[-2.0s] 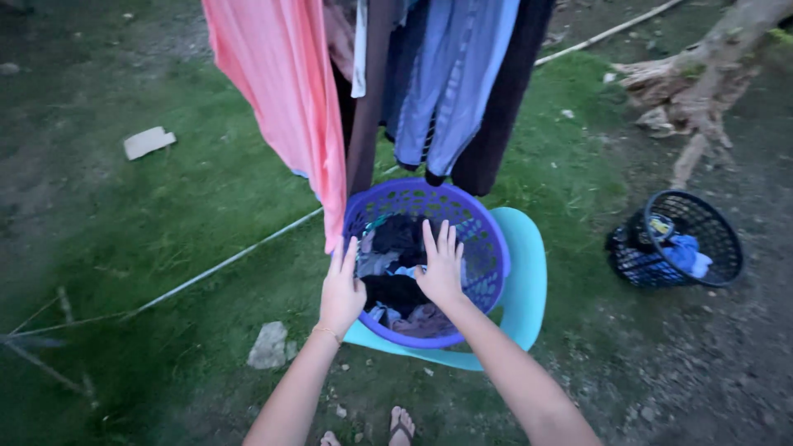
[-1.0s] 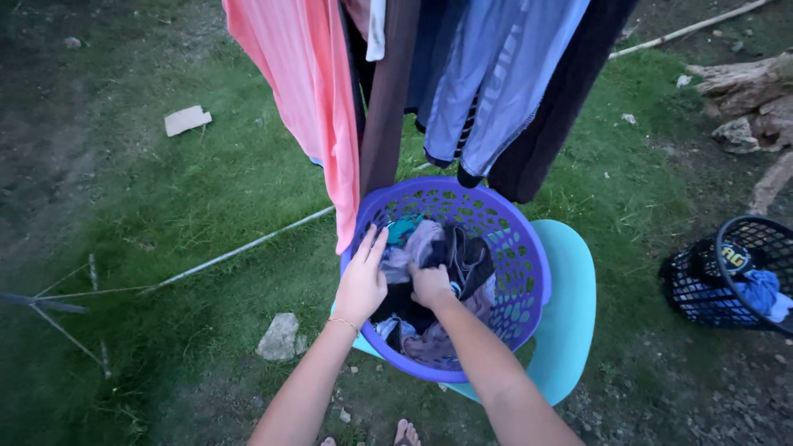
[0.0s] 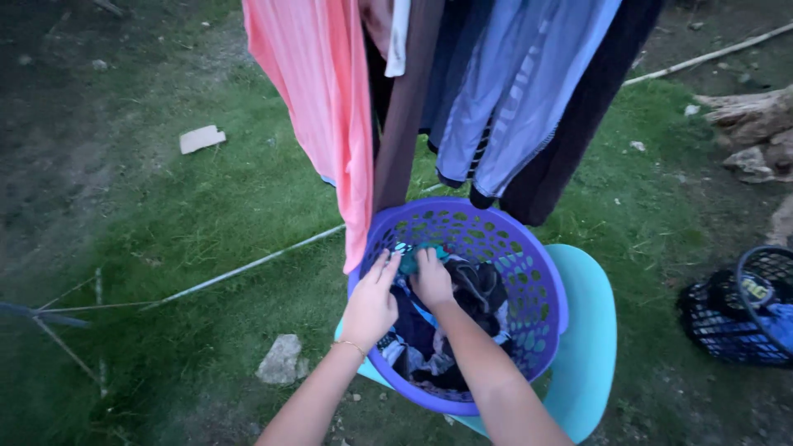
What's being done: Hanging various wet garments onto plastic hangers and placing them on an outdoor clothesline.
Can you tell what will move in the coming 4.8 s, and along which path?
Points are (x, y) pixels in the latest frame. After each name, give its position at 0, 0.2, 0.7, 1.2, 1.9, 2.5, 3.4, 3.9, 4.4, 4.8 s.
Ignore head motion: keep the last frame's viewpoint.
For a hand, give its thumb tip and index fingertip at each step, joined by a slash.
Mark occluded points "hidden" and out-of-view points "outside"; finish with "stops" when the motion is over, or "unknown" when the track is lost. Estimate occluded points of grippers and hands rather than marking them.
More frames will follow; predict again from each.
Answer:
blue and navy basketball jersey: (411, 317) (411, 327) (421, 311) (386, 336) outside outside outside outside outside outside
left hand: (384, 294)/(395, 253) (386, 295)/(395, 253) (385, 298)/(398, 257) (371, 266)/(383, 263) outside outside outside outside unknown
right hand: (410, 281)/(416, 257) (399, 308)/(411, 276) (413, 262)/(417, 269) (421, 219)/(418, 221) (66, 340)/(63, 325) outside outside outside outside outside

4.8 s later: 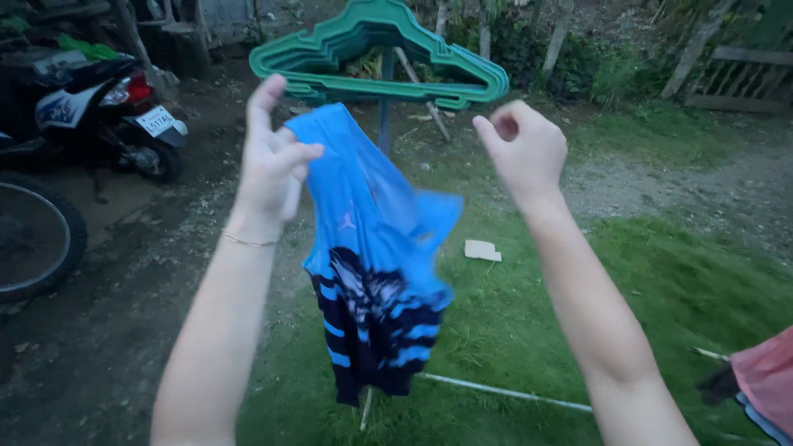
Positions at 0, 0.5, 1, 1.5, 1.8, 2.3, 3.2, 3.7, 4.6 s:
blue and navy basketball jersey: (369, 258) (311, 238) (336, 233) (421, 232) (490, 246) (512, 265) (520, 253) (529, 254) (638, 225)
green plastic hanger: hidden (370, 23) outside (512, 159) (552, 176) (585, 164) (523, 176) (555, 174) (762, 78)
left hand: (316, 154)/(277, 75) (296, 147)/(264, 82) (317, 141)/(291, 84) (442, 158)/(451, 103) (502, 177)/(509, 164) (531, 171)/(536, 157) (476, 182)/(484, 168) (503, 175)/(513, 159) (558, 226)/(556, 186)
right hand: (474, 127)/(490, 130) (404, 39)/(416, 14) (459, 17)/(476, 5) (541, 176)/(554, 160) (581, 195)/(598, 180) (528, 290)/(531, 290) (607, 218)/(598, 204) (638, 192)/(627, 188) outside

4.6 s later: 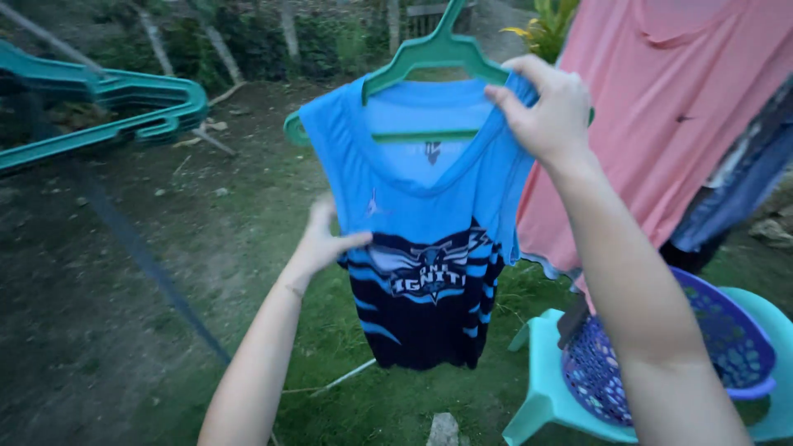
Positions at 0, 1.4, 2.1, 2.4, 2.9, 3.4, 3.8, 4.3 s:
blue and navy basketball jersey: (419, 229) (603, 102) (586, 183) stops
green plastic hanger: (436, 68) outside hidden hidden hidden hidden hidden hidden
green checkered garment: hidden hidden hidden hidden hidden (707, 346) (707, 346) (630, 346)
left hand: (365, 232)/(344, 197) (522, 109)/(514, 113) (542, 183)/(533, 144) (562, 228)/(564, 185) (634, 275)/(658, 250) (666, 306)/(675, 275) (663, 330)/(663, 297) (675, 324)/(667, 301)
right hand: (488, 89)/(506, 71) outside (613, 247)/(654, 212) (649, 291)/(667, 261) (708, 305)/(734, 280) (724, 315)/(733, 277) (670, 341)/(671, 305) (623, 383)/(603, 376)

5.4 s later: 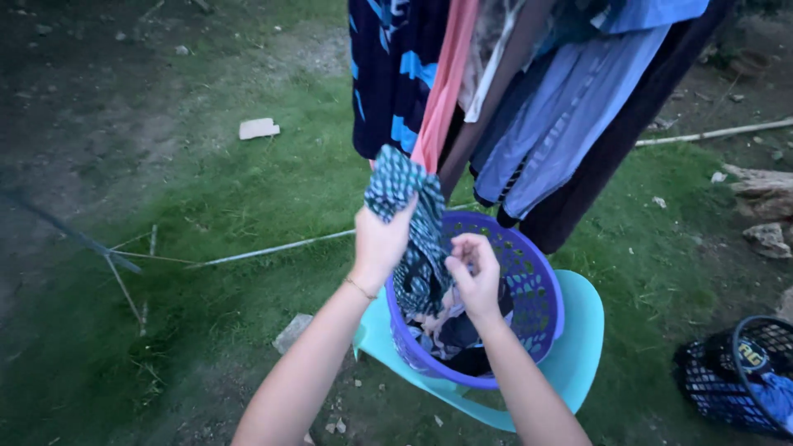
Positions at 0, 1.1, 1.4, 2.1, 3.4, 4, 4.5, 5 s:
green checkered garment: (411, 229) outside outside outside outside outside outside outside
left hand: (414, 197)/(408, 184) outside outside outside outside outside outside outside
right hand: (448, 259)/(456, 241) (246, 169)/(239, 163) (136, 153)/(127, 156) outside outside outside outside outside

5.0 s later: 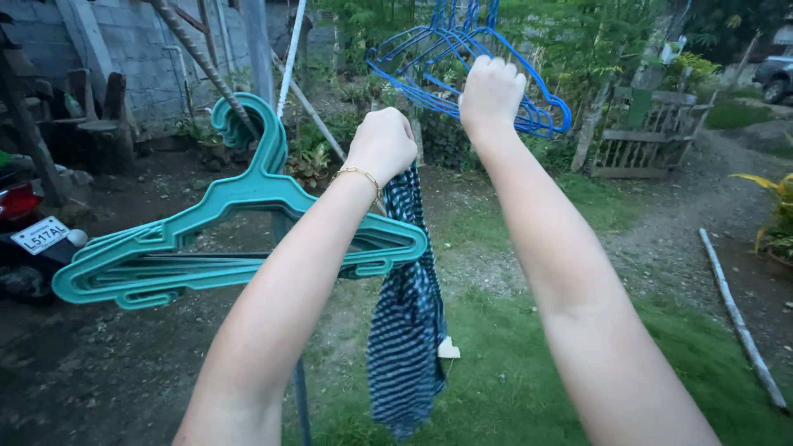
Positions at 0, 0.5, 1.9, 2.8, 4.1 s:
green checkered garment: (404, 316) (384, 327) (454, 417) outside outside
blue wire hanger: (461, 77) (470, 67) (613, 406) outside outside
left hand: (405, 140)/(411, 142) (413, 173)/(422, 181) (452, 312)/(446, 308) outside outside
right hand: (479, 80)/(485, 71) (475, 68)/(478, 75) (618, 385)/(610, 386) outside outside

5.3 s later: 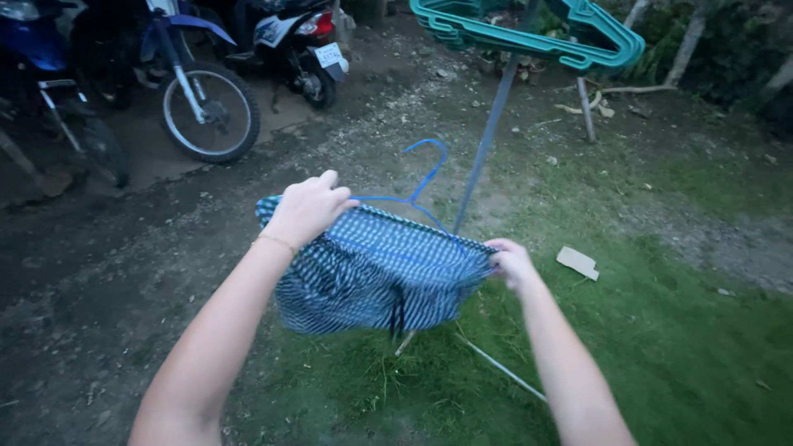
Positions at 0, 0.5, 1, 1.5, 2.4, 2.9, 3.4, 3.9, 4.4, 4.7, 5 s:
green checkered garment: (378, 273) (437, 260) (507, 267) (662, 306) outside outside outside stops
blue wire hanger: (406, 208) (453, 199) (550, 188) (785, 213) hidden hidden hidden hidden hidden hidden hidden
left hand: (356, 206)/(338, 204) (399, 169)/(385, 171) (466, 180)/(470, 152) (601, 217)/(595, 127) outside outside outside outside outside outside outside
right hand: (488, 259)/(483, 247) (543, 304)/(535, 285) (647, 236)/(651, 230) outside unknown

